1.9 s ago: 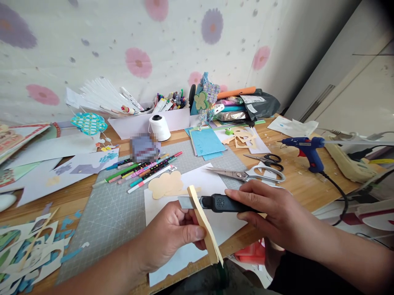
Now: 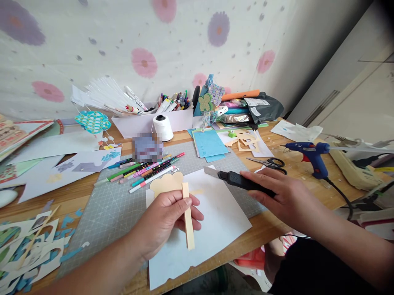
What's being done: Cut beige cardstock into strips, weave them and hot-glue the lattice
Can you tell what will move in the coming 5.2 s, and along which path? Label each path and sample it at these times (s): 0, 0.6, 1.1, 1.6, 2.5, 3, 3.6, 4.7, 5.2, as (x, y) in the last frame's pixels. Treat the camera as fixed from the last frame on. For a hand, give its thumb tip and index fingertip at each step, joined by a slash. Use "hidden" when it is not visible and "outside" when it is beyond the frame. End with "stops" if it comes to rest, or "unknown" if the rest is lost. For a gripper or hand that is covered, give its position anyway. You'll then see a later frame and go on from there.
folded beige cardstock: (188, 216) (169, 184) (181, 187) (188, 194) (198, 196) (200, 199) (200, 201) (199, 192) (216, 200)
black utility knife: (243, 182) (249, 188) (245, 192) (244, 209) (242, 208) (233, 208) (234, 208) (263, 204) (256, 177)
left hand: (197, 196)/(197, 205) (179, 180)/(169, 190) (178, 179)/(184, 181) (190, 198)/(184, 194) (185, 194)/(191, 193) (187, 198)/(196, 197) (188, 200)/(196, 199) (183, 193)/(190, 189) (193, 207)/(207, 199)
right hand: (252, 189)/(240, 173) (259, 195)/(246, 177) (257, 200)/(238, 186) (253, 210)/(234, 204) (251, 210)/(236, 207) (241, 212)/(227, 204) (244, 211)/(233, 204) (274, 205)/(258, 194) (240, 195)/(239, 188)

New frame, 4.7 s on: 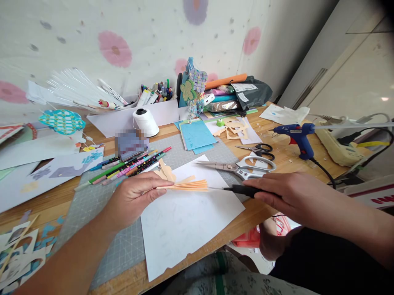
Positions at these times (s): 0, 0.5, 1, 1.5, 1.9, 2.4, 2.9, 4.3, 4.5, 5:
folded beige cardstock: (183, 186) (197, 193) (194, 207) (192, 207) (184, 213) (171, 184) (172, 186) (179, 188) (180, 187) (187, 184)
black utility knife: (249, 191) (237, 165) (207, 167) (213, 167) (196, 171) (227, 190) (221, 188) (226, 178) (228, 176) (232, 160)
left hand: (167, 189)/(174, 184) (176, 202)/(187, 193) (196, 216)/(192, 217) (194, 210)/(199, 219) (187, 206)/(181, 205) (164, 186)/(159, 189) (172, 190)/(165, 191) (175, 196)/(167, 196) (173, 197)/(165, 195) (177, 194)/(173, 190)
right hand: (259, 191)/(244, 182) (219, 186)/(222, 179) (195, 203)/(202, 186) (197, 198)/(200, 180) (187, 196)/(190, 184) (234, 196)/(218, 182) (228, 194)/(217, 180) (234, 181)/(225, 166) (236, 180)/(228, 164) (221, 174)/(218, 169)

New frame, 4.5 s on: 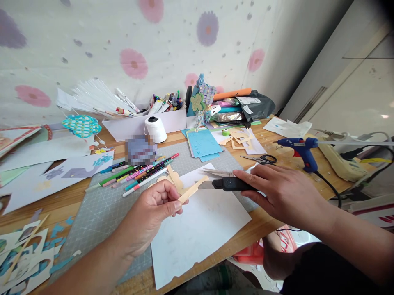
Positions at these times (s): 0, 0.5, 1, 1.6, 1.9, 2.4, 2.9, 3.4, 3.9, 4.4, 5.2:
folded beige cardstock: (190, 193) (197, 191) (195, 200) (197, 209) (192, 211) (188, 207) (188, 201) (190, 208) (185, 191) (149, 186) (157, 186)
black utility knife: (236, 184) (242, 170) (223, 172) (222, 176) (216, 177) (216, 171) (237, 187) (234, 164) (228, 170) (222, 186) (224, 197)
beige cardstock strip: hidden hidden (185, 191) (176, 175) stops
left hand: (184, 202)/(176, 200) (188, 200)/(183, 196) (184, 199)/(176, 205) (196, 214)/(193, 210) (192, 215)/(194, 210) (192, 208)/(190, 220) (187, 204)/(185, 222) (190, 213)/(192, 228) (173, 207)/(192, 188) (168, 181)/(165, 183) (171, 188)/(172, 183)
right hand: (243, 188)/(235, 173) (231, 182)/(226, 177) (209, 191)/(212, 187) (208, 200)/(211, 193) (206, 203)/(210, 198) (215, 193)/(212, 185) (242, 197)/(232, 176) (227, 182)/(224, 177) (208, 191)/(214, 191) (234, 196)/(224, 180) (268, 180)/(252, 163)

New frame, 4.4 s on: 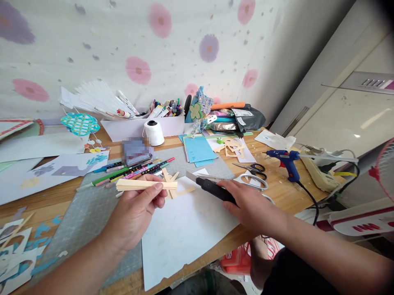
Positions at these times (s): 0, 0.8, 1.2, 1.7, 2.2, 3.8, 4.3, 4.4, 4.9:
folded beige cardstock: (147, 186) (155, 187) (153, 189) (152, 190) (155, 191) (149, 185) stops
black utility knife: (215, 190) (213, 199) stops
large silver scissors: (238, 180) (239, 179) (229, 196) (230, 196) (228, 197) (227, 192) (229, 198) stops
left hand: (165, 183)/(162, 184) (168, 189)/(169, 185) (168, 193)/(170, 186) (166, 193)/(168, 187) (169, 195)/(169, 189) (158, 187)/(163, 183) (156, 185)/(161, 181) (156, 185)/(162, 181) (159, 187)/(163, 181)
right hand: (225, 201)/(216, 186) (257, 188)/(243, 170) (242, 210)/(230, 183) (243, 209)/(231, 183) (244, 212)/(228, 185) (236, 216)/(226, 185) (240, 222)/(225, 191) (240, 222)/(225, 191) (241, 227)/(226, 192)

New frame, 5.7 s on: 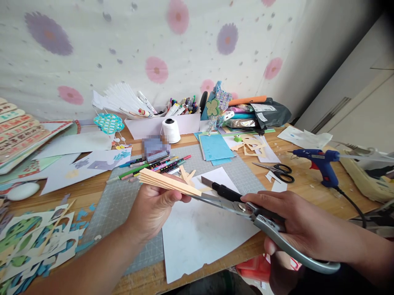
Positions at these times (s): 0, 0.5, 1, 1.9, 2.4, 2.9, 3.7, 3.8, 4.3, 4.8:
folded beige cardstock: (170, 184) (168, 183) (171, 187) (174, 191) (174, 192) (175, 194) (183, 182) (183, 182) (189, 187) (191, 189)
large silver scissors: (246, 210) (246, 208) (242, 209) (236, 208) (235, 208) (232, 208) (234, 198) stops
left hand: (185, 195)/(185, 190) (184, 192)/(183, 184) (188, 198)/(187, 190) (188, 204)/(190, 196) (192, 206)/(192, 199) (193, 207)/(194, 202) (178, 186)/(177, 183) (178, 183)/(176, 182) (184, 188)/(180, 186) (186, 188)/(182, 186)
right hand: (257, 240)/(247, 217) (258, 237)/(244, 210) (256, 229)/(239, 206) (244, 232)/(233, 198) (244, 230)/(233, 198) (242, 225)/(229, 197) (241, 220)/(232, 198) (241, 220)/(232, 198) (241, 222)/(232, 196) (238, 222)/(231, 195)

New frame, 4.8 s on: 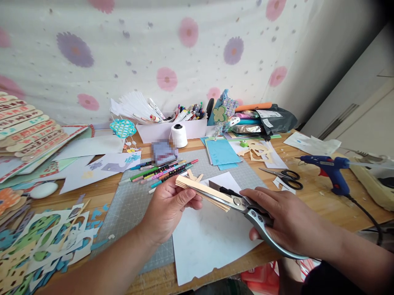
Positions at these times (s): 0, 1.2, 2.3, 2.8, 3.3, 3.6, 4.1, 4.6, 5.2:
folded beige cardstock: (203, 191) (206, 195) (208, 202) (197, 183) (192, 178) stops
large silver scissors: (242, 205) (241, 207) (238, 205) (256, 194) (272, 199) (272, 196) (266, 196) stops
beige cardstock strip: hidden hidden (207, 188) (215, 202) stops
left hand: (199, 190)/(195, 189) (201, 194)/(197, 193) (205, 195)/(201, 194) (192, 181)/(191, 177) (187, 179)/(186, 173) (189, 180)/(188, 174) (191, 181)/(190, 176) (190, 181)/(189, 175) (188, 182)/(188, 174)
right hand: (248, 226)/(240, 199) (246, 236)/(235, 203) (243, 226)/(235, 202) (263, 217)/(250, 189) (283, 215)/(267, 186) (283, 214)/(270, 186) (277, 210)/(267, 184) (278, 209)/(268, 189) (276, 206)/(269, 186)

